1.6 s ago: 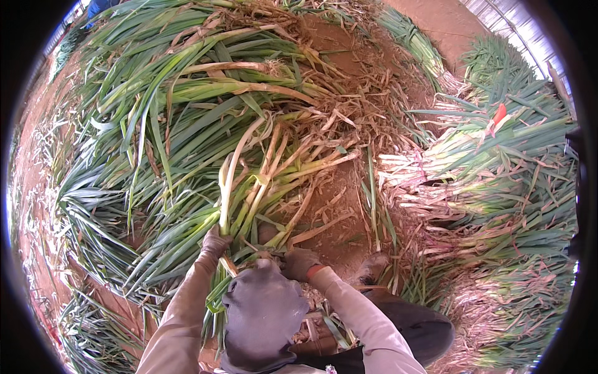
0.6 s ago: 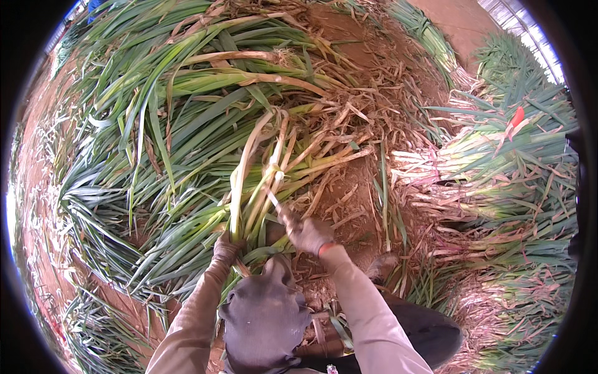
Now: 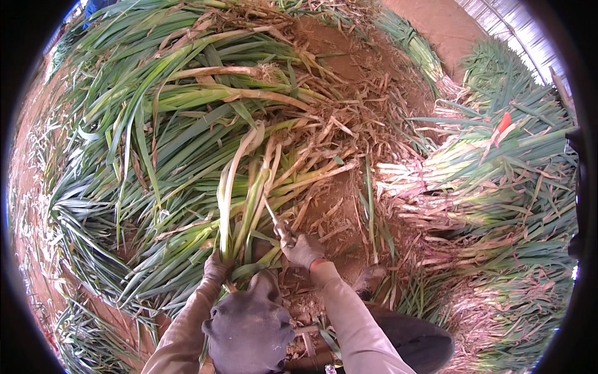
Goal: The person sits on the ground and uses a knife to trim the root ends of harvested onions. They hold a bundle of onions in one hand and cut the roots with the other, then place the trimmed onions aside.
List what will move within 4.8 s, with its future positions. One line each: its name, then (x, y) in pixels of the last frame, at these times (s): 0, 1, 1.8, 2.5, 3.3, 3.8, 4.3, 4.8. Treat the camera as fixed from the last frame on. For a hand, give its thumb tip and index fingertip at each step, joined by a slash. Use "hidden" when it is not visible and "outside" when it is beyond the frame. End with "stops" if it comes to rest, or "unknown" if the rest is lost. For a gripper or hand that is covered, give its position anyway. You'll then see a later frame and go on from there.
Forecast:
knife: (277, 223) (272, 188) (271, 266) (268, 216) (279, 246) (271, 254) (236, 272) (265, 206)
bunch of green onions: (235, 220) (229, 222) (234, 224) (224, 232) (102, 229) (191, 206) (189, 210) (192, 212)
left hand: (233, 260)/(225, 256) (233, 265)/(225, 256) (235, 263)/(232, 257) (225, 279)/(226, 273) (125, 282)/(128, 270) (203, 241)/(188, 233) (199, 249)/(189, 239) (202, 248)/(191, 241)
right hand: (280, 239)/(295, 248) (275, 203)/(286, 212) (282, 278)/(290, 272) (274, 228)/(286, 236) (284, 271)/(296, 263) (283, 273)/(294, 271) (242, 270)/(252, 266) (266, 225)/(279, 232)

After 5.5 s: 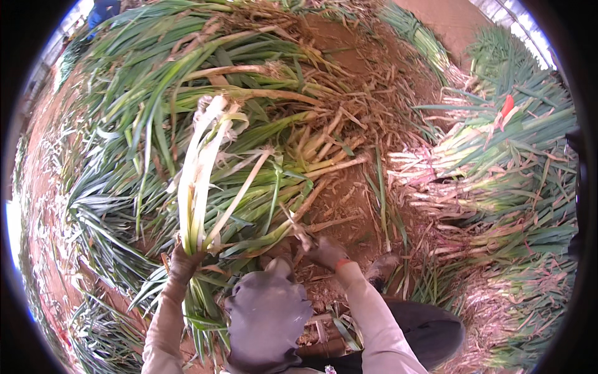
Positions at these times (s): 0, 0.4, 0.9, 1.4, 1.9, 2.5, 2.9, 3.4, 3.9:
knife: (297, 229) (301, 227) (296, 225) (323, 238) (329, 220) (323, 237) (284, 247) (274, 219) (276, 165)
bunch of green onions: (194, 208) (88, 254) (32, 236) hidden hidden hidden hidden hidden hidden
bunch of green onions: (276, 187) (276, 187) (276, 187) (276, 187) (275, 192) (273, 196) (242, 193) (237, 203) (241, 208)
left hand: (205, 253)/(199, 242) (122, 301)/(117, 287) unknown
right hand: (302, 246)/(314, 247) (313, 254)/(320, 247) (319, 255)/(324, 246) (330, 260)/(333, 247) (329, 252)/(337, 234) (328, 258)/(332, 244) (302, 269)/(307, 255) (283, 236)/(296, 236) (282, 176)/(291, 185)

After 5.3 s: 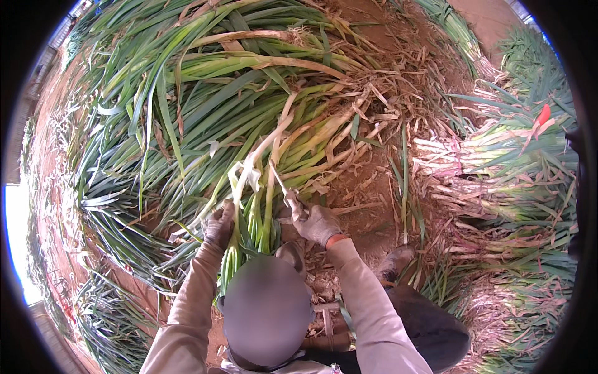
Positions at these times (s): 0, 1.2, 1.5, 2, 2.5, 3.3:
knife: (286, 192) (290, 196) (295, 220) (283, 210) (280, 218) (298, 172)
bunch of green onions: (250, 196) (255, 184) (256, 185) (246, 186) (250, 187) (247, 191)
left hand: (228, 204)/(235, 211) (262, 219)/(241, 207) (267, 217)/(243, 201) (249, 216)/(239, 205) (257, 219)/(238, 204) (248, 222)/(248, 210)
right hand: (286, 220)/(301, 227) (299, 213)/(314, 217) (304, 240)/(318, 241) (292, 226)/(308, 230) (292, 237)/(307, 238) (298, 192)/(311, 200)

